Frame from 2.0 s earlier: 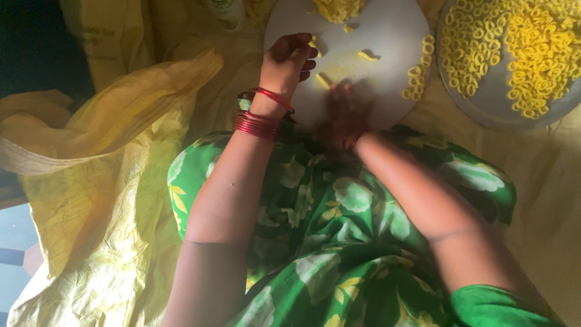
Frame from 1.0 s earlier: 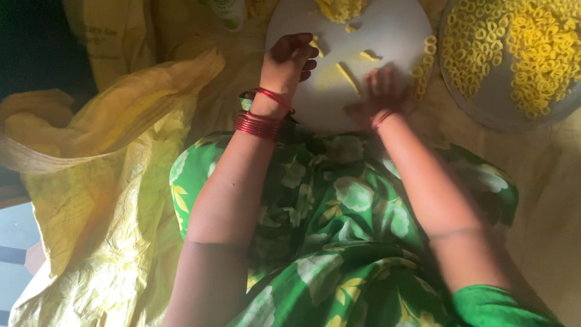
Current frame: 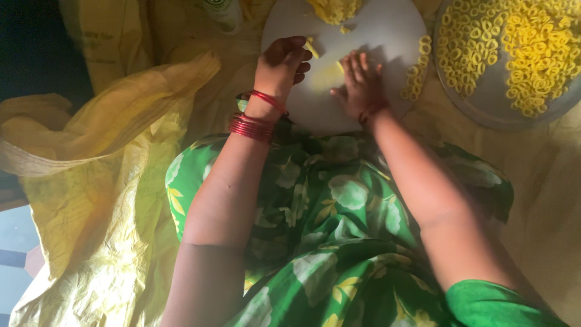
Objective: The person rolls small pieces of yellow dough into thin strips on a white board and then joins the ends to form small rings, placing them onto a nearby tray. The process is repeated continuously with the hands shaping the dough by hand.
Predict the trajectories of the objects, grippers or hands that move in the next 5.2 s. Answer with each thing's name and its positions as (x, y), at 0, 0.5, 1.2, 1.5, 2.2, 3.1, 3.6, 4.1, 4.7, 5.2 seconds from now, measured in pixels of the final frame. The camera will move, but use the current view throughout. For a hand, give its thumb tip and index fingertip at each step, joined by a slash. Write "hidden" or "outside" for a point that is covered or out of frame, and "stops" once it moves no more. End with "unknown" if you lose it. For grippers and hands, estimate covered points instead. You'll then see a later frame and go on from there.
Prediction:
yellow dough strip: (341, 68) (342, 68) (343, 67) (337, 71) (324, 81) (322, 80) (311, 80) (315, 75) (328, 68) (328, 72)
left hand: (298, 51)/(302, 42) (298, 50)/(301, 42) (299, 51)/(301, 43) (298, 50)/(300, 41) (299, 55)/(302, 49) (321, 77)/(318, 81) (309, 62)/(315, 65) (309, 58)/(317, 61) (321, 69)/(325, 62) (321, 69)/(323, 62)
right hand: (331, 92)/(346, 58) (318, 106)/(327, 72) (333, 90)/(348, 56) (313, 106)/(320, 72) (329, 91)/(334, 90) (334, 82)/(329, 77) (344, 80)/(342, 72) (327, 90)/(323, 82) (339, 70)/(341, 64) (339, 68)/(333, 63)

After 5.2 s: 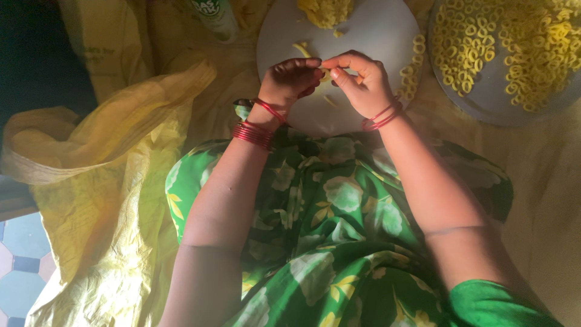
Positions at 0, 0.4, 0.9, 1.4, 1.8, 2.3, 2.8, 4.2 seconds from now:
yellow dough strip: (325, 74) (323, 72) (329, 71) (324, 73) (328, 72) (325, 84) (323, 98) hidden
left hand: (314, 72)/(317, 65) (314, 68)/(316, 65) (319, 75)/(322, 70) (321, 77)/(323, 75) (315, 71)/(322, 72) (320, 70)/(321, 67) (297, 57)/(302, 52) (298, 56)/(304, 54)
right hand: (331, 71)/(325, 66) (330, 78)/(331, 58) (335, 71)/(340, 54) (331, 78)/(335, 57) (336, 71)/(340, 51) (371, 51)/(379, 27) (332, 90)/(338, 88) (395, 55)/(395, 51)

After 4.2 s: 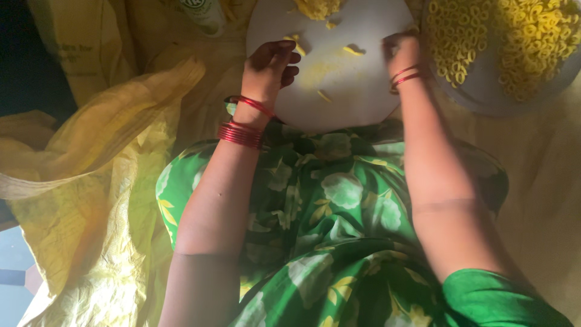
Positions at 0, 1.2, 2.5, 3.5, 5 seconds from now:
yellow dough piece: (352, 52) (327, 83) hidden (356, 48) hidden
left hand: (285, 48)/(292, 45) (281, 49)/(288, 47) (279, 40)/(287, 36) (277, 39)/(286, 36) (275, 43)/(281, 40)
right hand: (385, 44)/(386, 39) (326, 86)/(326, 81) (311, 102)/(323, 67) (342, 63)/(365, 28) (300, 108)/(308, 73)

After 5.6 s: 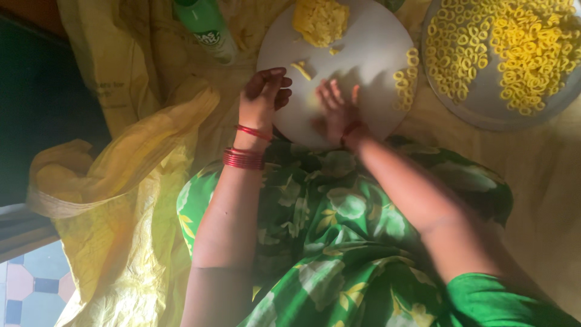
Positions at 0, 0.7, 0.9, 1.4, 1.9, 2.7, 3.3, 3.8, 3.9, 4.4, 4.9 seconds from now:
yellow dough piece: (345, 86) (350, 83) (351, 82) (336, 86) (321, 90) (336, 96) (334, 94) (338, 88) (348, 87) (341, 85) (354, 84)
right hand: (310, 123)/(319, 89) (313, 124)/(319, 92) (341, 97)/(359, 67) (321, 115)/(333, 85) (312, 125)/(320, 94) (373, 73)/(388, 55) (325, 126)/(347, 96) (323, 129)/(342, 100) (337, 118)/(362, 89) (329, 122)/(352, 93) (363, 85)/(366, 79)

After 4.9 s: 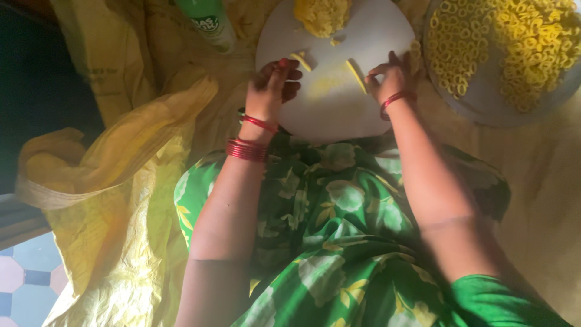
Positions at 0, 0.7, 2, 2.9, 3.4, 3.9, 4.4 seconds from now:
yellow dough piece: (357, 76) (340, 89) (330, 89) (326, 83) (322, 85) (324, 89) (326, 91)
left hand: (282, 62)/(294, 66) (326, 97)/(333, 104) (321, 103)/(328, 103) (308, 85)/(310, 78) (310, 89)/(310, 79) (313, 91)/(316, 85) (317, 95)/(319, 91)
right hand: (367, 77)/(369, 71) (347, 82)/(341, 82) (342, 78)/(336, 68) (342, 78)/(337, 74) (335, 86)/(332, 78) (332, 90)/(329, 80) (331, 93)/(328, 77)

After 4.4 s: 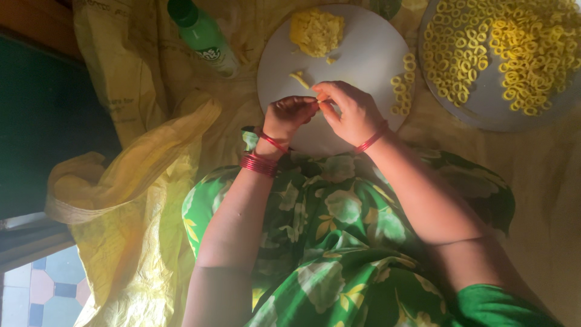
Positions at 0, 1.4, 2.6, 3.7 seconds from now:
yellow dough piece: (320, 101) (316, 101) (417, 57) hidden
left hand: (314, 106)/(316, 102) (304, 102)/(304, 92) (298, 94)/(303, 91) (297, 108)/(276, 88)
right hand: (323, 102)/(318, 87) (324, 94)/(317, 94) (415, 58)/(419, 48) (341, 121)/(344, 116)

